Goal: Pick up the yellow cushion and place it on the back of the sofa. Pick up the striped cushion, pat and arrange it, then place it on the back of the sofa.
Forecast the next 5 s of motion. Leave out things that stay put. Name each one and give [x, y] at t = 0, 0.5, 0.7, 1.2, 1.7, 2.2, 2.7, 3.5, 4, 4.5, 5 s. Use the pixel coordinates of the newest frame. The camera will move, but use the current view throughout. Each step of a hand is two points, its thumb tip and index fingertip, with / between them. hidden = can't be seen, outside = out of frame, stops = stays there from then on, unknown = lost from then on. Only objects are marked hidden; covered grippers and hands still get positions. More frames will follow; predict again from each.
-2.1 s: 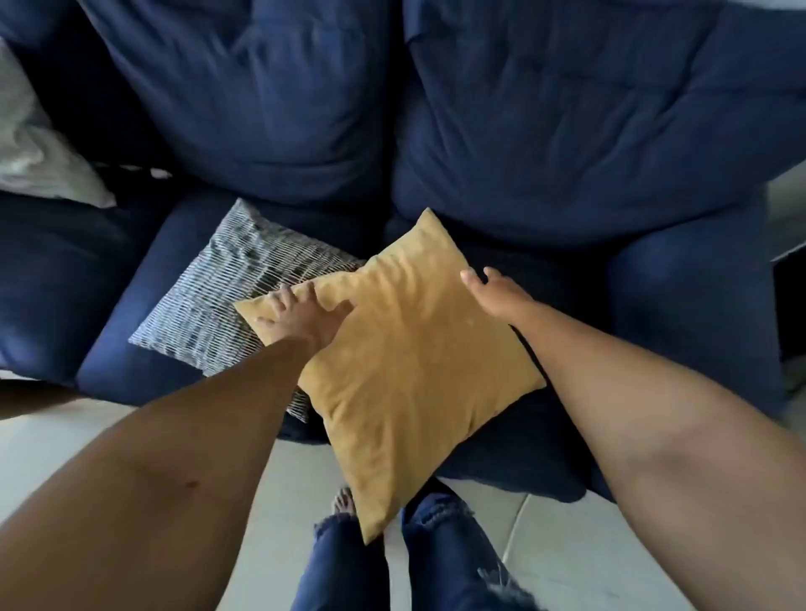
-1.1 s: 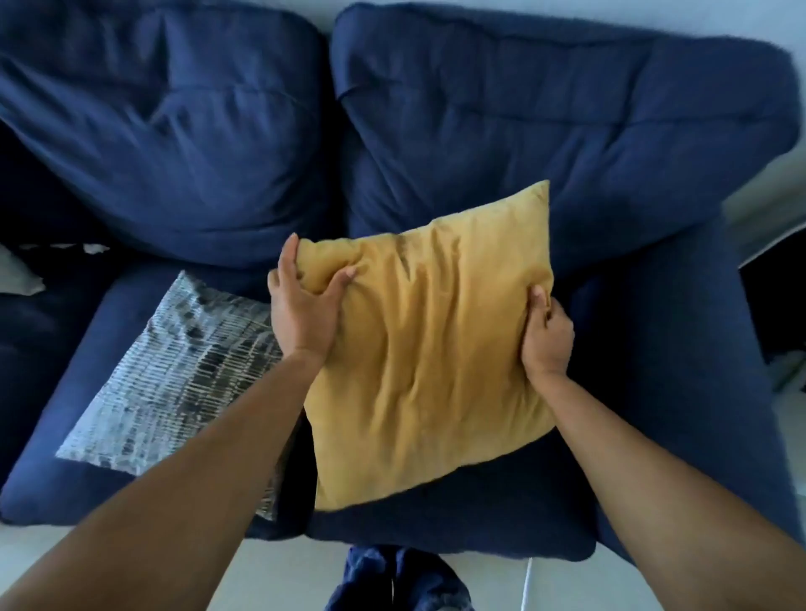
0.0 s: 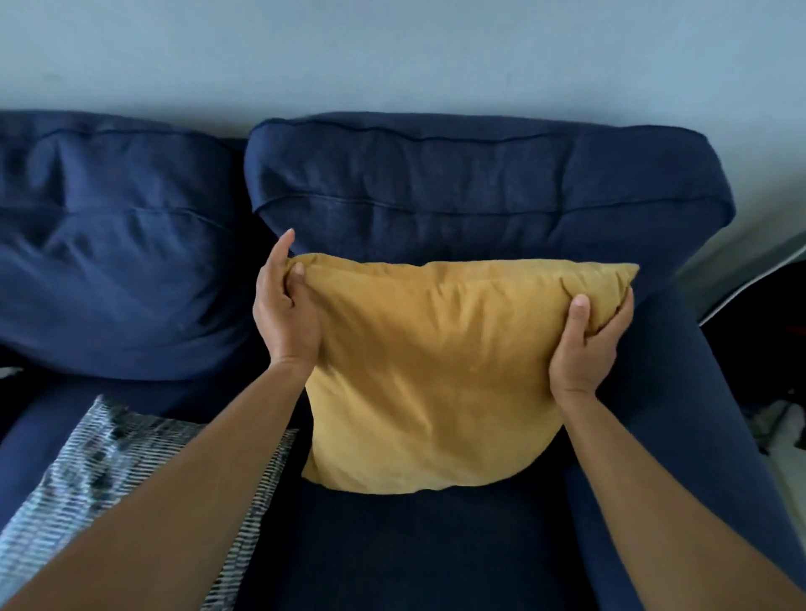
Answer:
yellow cushion: [438, 368] [439, 345] [444, 345] [460, 370] stops
black and white striped cushion: [113, 472] [113, 472] [113, 472] [113, 472] [238, 536] [201, 353] [198, 343] [209, 335] [208, 328] [213, 313] [238, 306]
left hand: [293, 267]/[285, 232] [297, 257]/[291, 230] [289, 250]/[274, 220] [117, 353]/[105, 334] [82, 466]/[60, 455] outside outside [39, 325]/[25, 288] [18, 302]/outside [104, 364]/[77, 328] [54, 360]/[14, 328]
right hand: [589, 295]/[632, 286] [597, 281]/[636, 275] [588, 273]/[643, 256] [213, 370]/[216, 348] [221, 463]/[287, 471] [138, 344]/[184, 326] [160, 277]/[176, 278] [84, 313]/[78, 272] [67, 332]/[60, 284] [129, 316]/[146, 275] [6, 370]/outside

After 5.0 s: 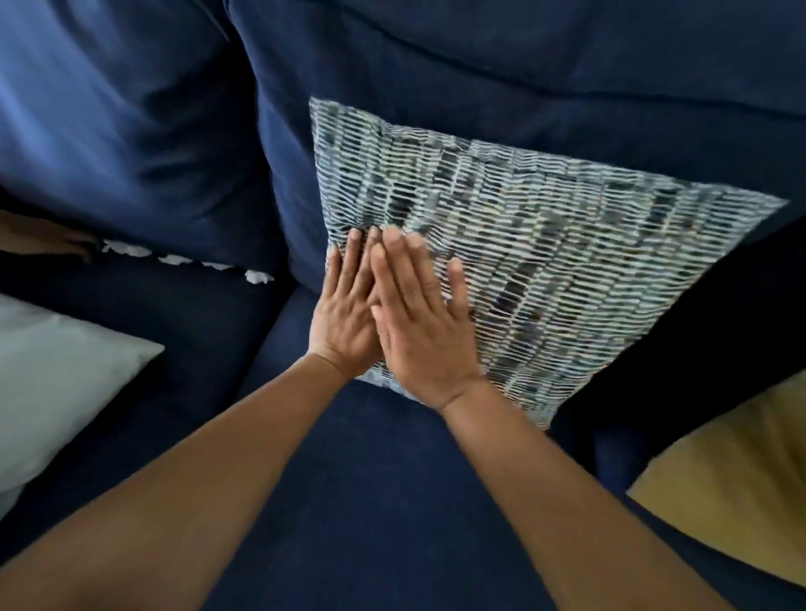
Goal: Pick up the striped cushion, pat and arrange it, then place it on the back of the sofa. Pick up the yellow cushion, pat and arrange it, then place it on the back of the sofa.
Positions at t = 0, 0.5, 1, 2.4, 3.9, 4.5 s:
black and white striped cushion: [491, 271] [485, 268] [493, 281] [475, 278] [479, 294] [454, 294]
left hand: [399, 295]/[386, 241] [407, 307]/[393, 254] [424, 220]/[398, 152] [388, 215]/[368, 156] [492, 348]/[480, 293] outside
right hand: [385, 298]/[386, 241] [494, 348]/[516, 295] [589, 230]/[660, 170] [586, 252]/[629, 192] [574, 360]/[592, 313] outside

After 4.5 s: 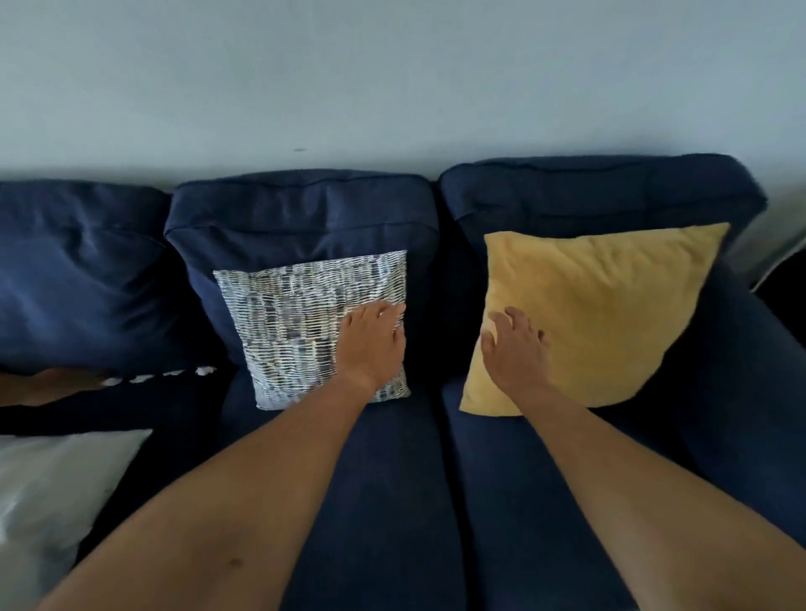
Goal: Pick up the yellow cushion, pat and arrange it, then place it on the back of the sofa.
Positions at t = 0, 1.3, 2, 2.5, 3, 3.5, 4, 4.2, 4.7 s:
yellow cushion: [589, 315] [550, 313] [554, 322] [538, 322] [540, 316] [533, 312] [530, 307] [532, 307] [537, 310]
left hand: [399, 324]/[400, 304] [534, 233]/[518, 224] [534, 246]/[504, 222] [550, 271]/[534, 244] [590, 313]/[583, 276] [554, 302]/[540, 274] [564, 346]/[551, 319] [529, 345]/[516, 317] [548, 292]/[530, 265]
right hand: [488, 331]/[494, 315] [693, 226]/[721, 214] [685, 238]/[724, 221] [623, 268]/[615, 243] [664, 247]/[669, 226] [608, 318]/[615, 284] [588, 351]/[588, 321] [617, 348]/[633, 313] [623, 287]/[626, 258]

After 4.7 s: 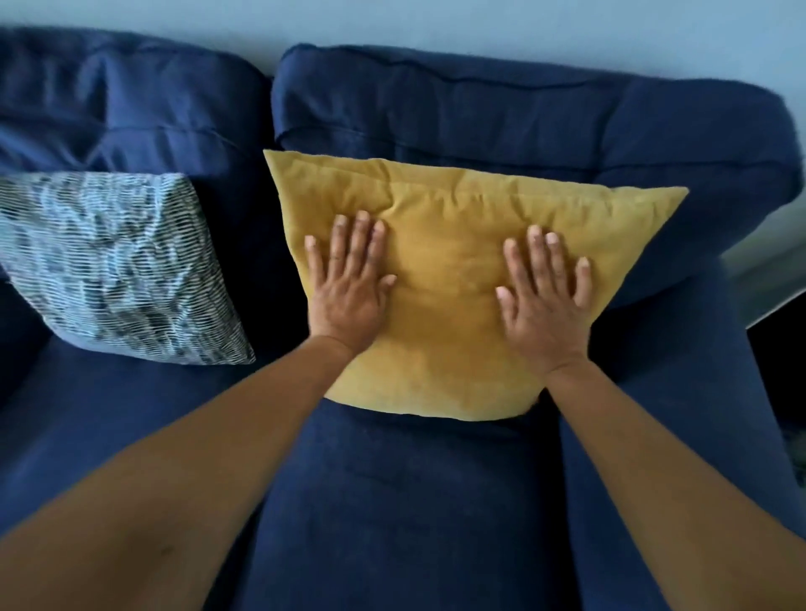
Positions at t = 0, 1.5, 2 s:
left hand: [389, 273]/[372, 226] [449, 277]/[447, 220] [365, 239]/[339, 182]
right hand: [504, 286]/[520, 241] [468, 267]/[475, 209] [559, 257]/[583, 214]

